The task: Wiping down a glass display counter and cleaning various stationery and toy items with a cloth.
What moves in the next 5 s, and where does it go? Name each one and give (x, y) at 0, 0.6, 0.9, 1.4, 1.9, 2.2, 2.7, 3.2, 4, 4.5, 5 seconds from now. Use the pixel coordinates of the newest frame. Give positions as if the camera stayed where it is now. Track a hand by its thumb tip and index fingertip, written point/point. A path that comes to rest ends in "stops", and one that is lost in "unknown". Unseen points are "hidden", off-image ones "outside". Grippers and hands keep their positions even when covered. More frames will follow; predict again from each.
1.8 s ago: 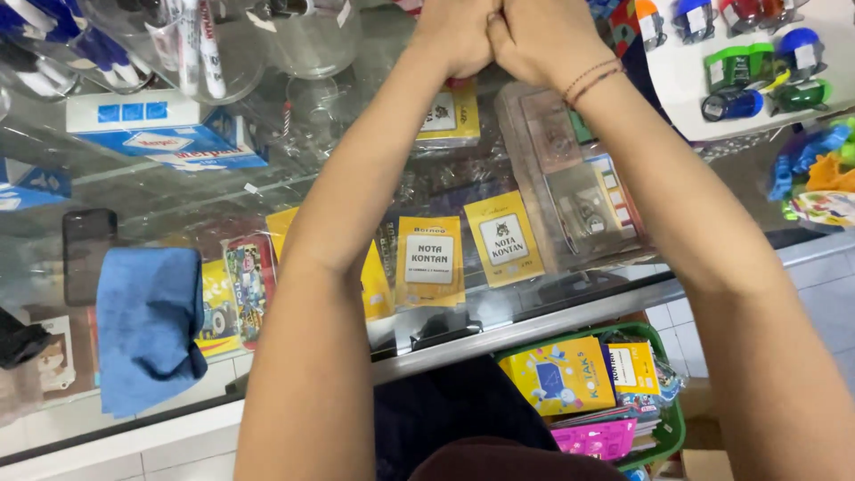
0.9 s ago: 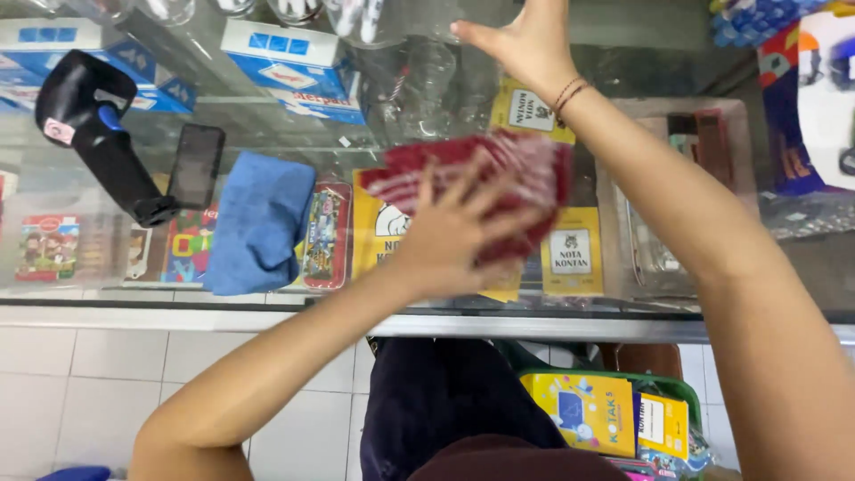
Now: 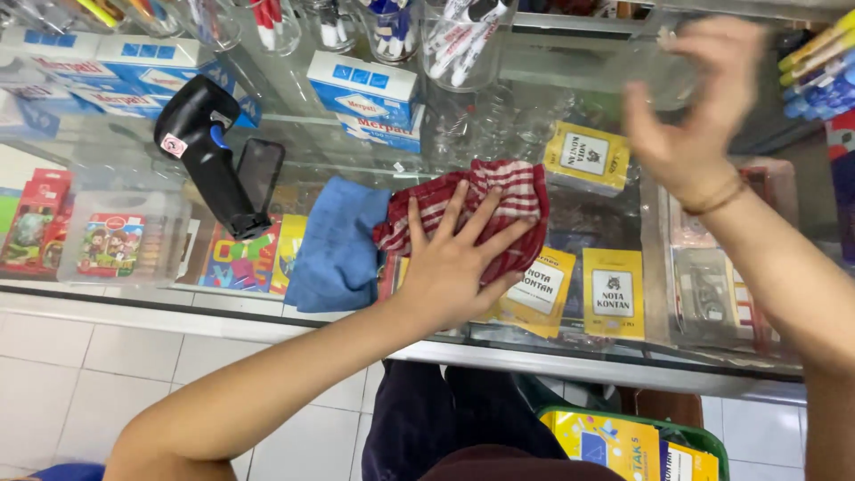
red striped cloth: (468, 216) (462, 167) (490, 107) (518, 84) (529, 321) (402, 394) (79, 232) (80, 213) (107, 226) stops
blue cloth: (337, 244) (337, 244) (337, 244) (337, 244) (337, 244) (337, 244) (337, 244) (337, 244) (337, 244) (384, 228) (406, 240)
clear cup with a single marker: (664, 67) (690, 74) (690, 74) (690, 74) (690, 74) (690, 74) (690, 74) (690, 74) (599, 61) (573, 60) (681, 62)
clear cup with several white markers: (464, 43) (482, 55) (531, 29) (623, 44) (531, 53) (489, 56) (463, 41) (480, 26) stops
left hand: (516, 283)/(529, 224) (519, 221)/(519, 152) (550, 142)/(545, 77) (590, 126)/(594, 69) (539, 401)/(578, 369) (390, 459)/(436, 437) (140, 255)/(121, 215) (158, 222)/(110, 184) (299, 276)/(266, 224) (424, 288)/(408, 208) (403, 268)/(412, 231)
right hand: (649, 92)/(710, 48) (521, 61)/outside (607, 36)/(619, 12) (727, 60)/(750, 35) unknown

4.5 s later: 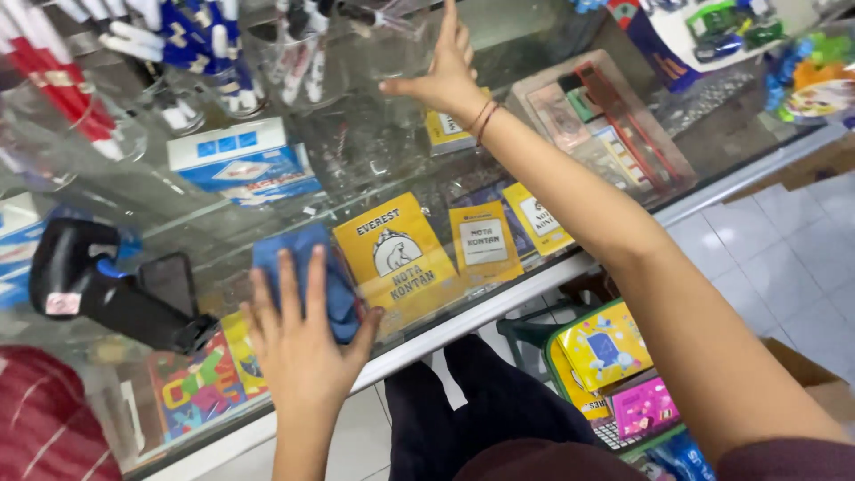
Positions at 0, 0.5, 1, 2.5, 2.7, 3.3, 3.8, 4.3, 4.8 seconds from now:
blue cloth: (305, 281) (324, 282) (472, 234) (587, 233) (578, 312) (570, 264) (438, 371) (355, 381) outside
clear cup with a single marker: (381, 47) (349, 46) stops
clear toy jar with blue lid: (810, 77) (848, 74) (751, 157) (670, 230) (662, 227) (645, 266) (552, 371) (342, 436) (304, 432)
left hand: (374, 310)/(316, 250) (346, 303)/(334, 267) (503, 269)/(452, 212) (619, 311)/(636, 269) (583, 351)/(598, 335) (633, 346)/(603, 293) (507, 472)/(461, 424) (407, 452)/(402, 431) outside
right hand: (389, 86)/outside (757, 101)/outside (663, 199)/(806, 147) (651, 266)/(629, 194) (708, 251)/(649, 200) (681, 334)/(596, 227) (573, 356)/(494, 233) (436, 392)/(399, 292) (417, 439)/(366, 352)

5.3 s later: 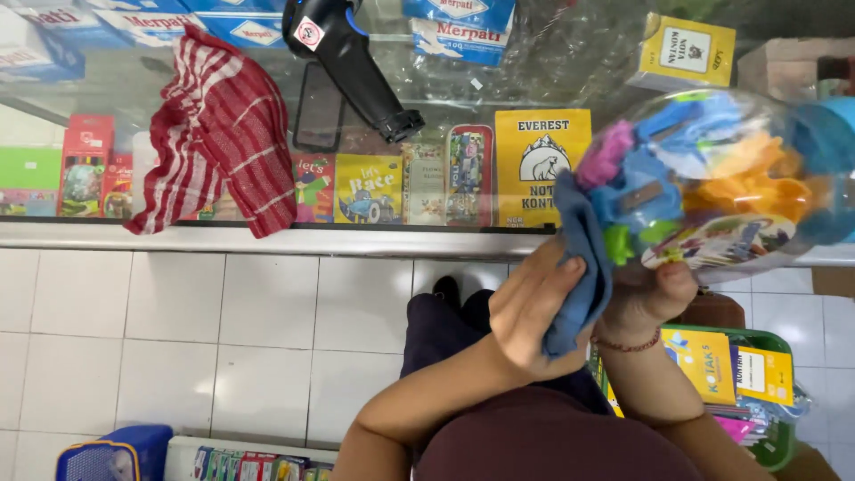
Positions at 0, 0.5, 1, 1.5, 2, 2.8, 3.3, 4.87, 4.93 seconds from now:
red striped cloth: (218, 138) (218, 138) (289, 125) (541, 201) (563, 326) (545, 249) (597, 273) (349, 133) (349, 133)
blue cloth: (581, 265) (446, 162) stops
clear toy jar with blue lid: (715, 187) (705, 142) (624, 176) (615, 269) (658, 212) (657, 228) (642, 180) (609, 141) (637, 155)
left hand: (599, 299)/(575, 263) (473, 148)/(434, 97) (292, 141)/(278, 112) (567, 296)/(527, 189) (646, 385)/(612, 285) (578, 272)/(558, 232) (589, 294)/(604, 288) (601, 202)/(539, 81) (619, 221)/(580, 90)
right hand: (673, 260)/(661, 190) (673, 206)/(734, 132) (653, 242)/(667, 155) (643, 320)/(638, 145) (702, 209)/(646, 163) (672, 225)/(666, 153) (672, 201)/(639, 158) (585, 262)/(733, 144) (615, 243)/(764, 96)

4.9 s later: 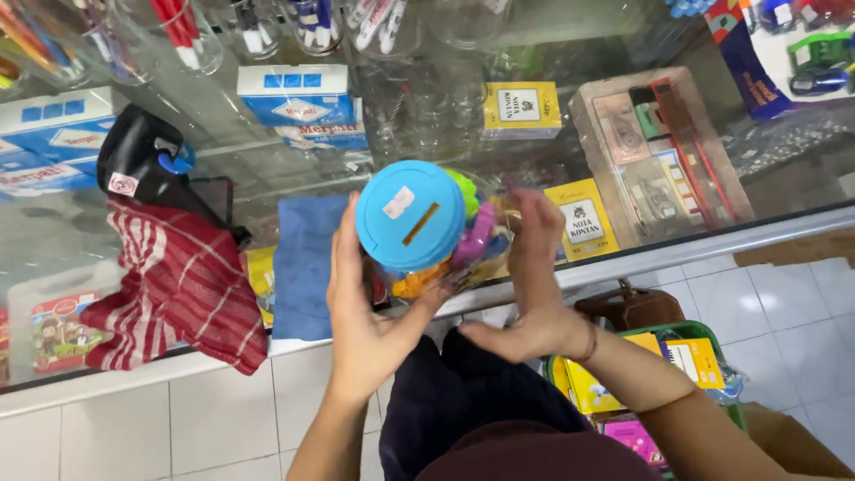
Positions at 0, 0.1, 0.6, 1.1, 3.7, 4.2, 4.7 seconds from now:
blue cloth: (310, 265) (310, 265) (332, 259) (326, 259) hidden hidden (454, 176)
clear toy jar with blue lid: (430, 230) (457, 237) (615, 28) (555, 3) hidden hidden (535, 32)
green basket of stationery: (648, 394) (648, 394) (648, 394) (648, 394) (659, 427) (692, 435) (820, 407)
left hand: (441, 282)/(354, 195) (458, 297)/(387, 197) (383, 293)/(342, 225) (376, 293)/(340, 236) unknown
right hand: (459, 330)/(522, 215) (472, 310)/(537, 169) (604, 50)/outside (564, 8)/outside outside outside (786, 452)/(812, 453)

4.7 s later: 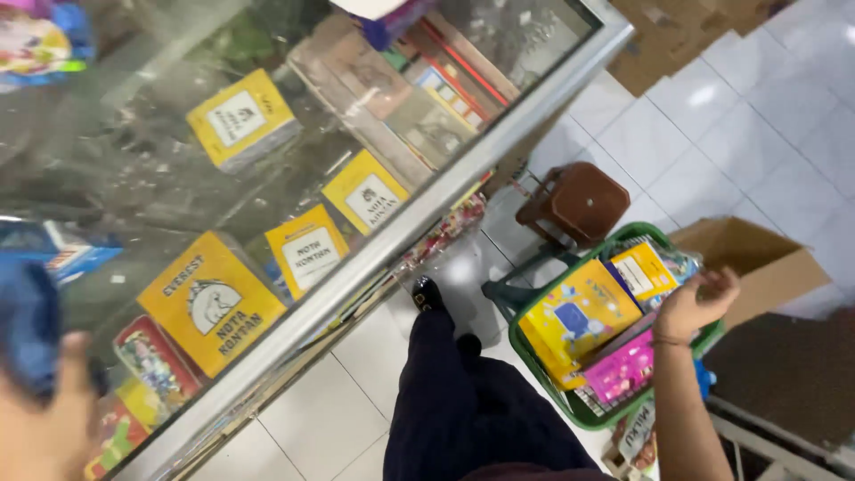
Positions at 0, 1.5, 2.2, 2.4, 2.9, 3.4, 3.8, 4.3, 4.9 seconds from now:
blue cloth: (29, 327) (172, 351) (172, 351) (172, 351) (172, 351) (172, 351) (172, 351) (202, 309) (205, 232)
white display box of colourful sharpeners: (387, 16) (344, 32) (48, 397) (48, 401) (69, 370) (71, 363) (61, 380) (63, 409) (63, 409)
rack of yellow and blue glue sticks: outside outside outside outside outside (106, 119) outside (18, 225) (18, 225)
left hand: (83, 340)/(6, 324) (225, 254)/(141, 188) outside outside outside outside outside (269, 346)/(195, 298) (267, 253)/(220, 205)
right hand: (698, 276)/(719, 266) (412, 151)/(378, 144) outside outside outside (152, 172)/(77, 64) (42, 253)/outside (183, 89)/outside outside

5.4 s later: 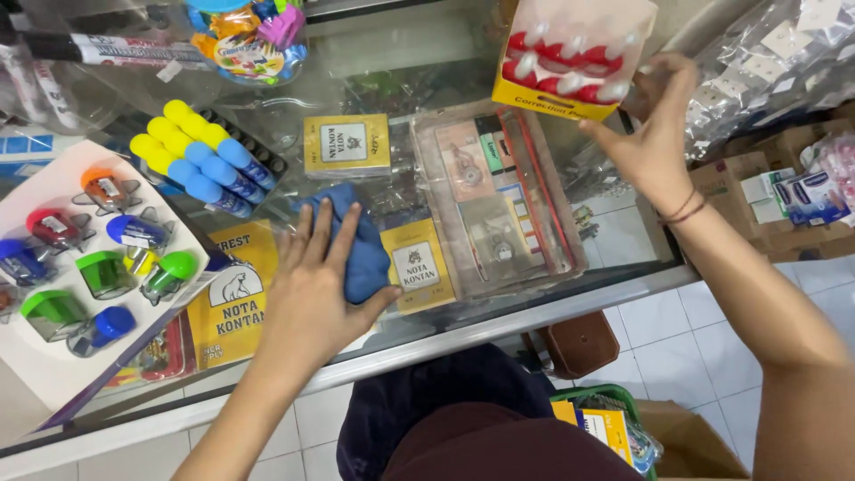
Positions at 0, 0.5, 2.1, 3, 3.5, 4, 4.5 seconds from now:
blue cloth: (347, 243) (358, 217) outside (560, 169) (590, 274) (551, 302) (203, 424)
yellow correction pen box: (572, 56) (579, 75) (719, 198) (788, 209) (790, 192) (629, 157) (445, 242)
left hand: (384, 278)/(348, 207) (384, 240)/(354, 175) (555, 3)/outside unknown
right hand: (584, 128)/(650, 64) (590, 125)/(637, 48) (689, 256)/(772, 219) (753, 268)/(852, 236) (796, 259)/(811, 213) (664, 209)/(654, 172) (498, 304)/(497, 263)

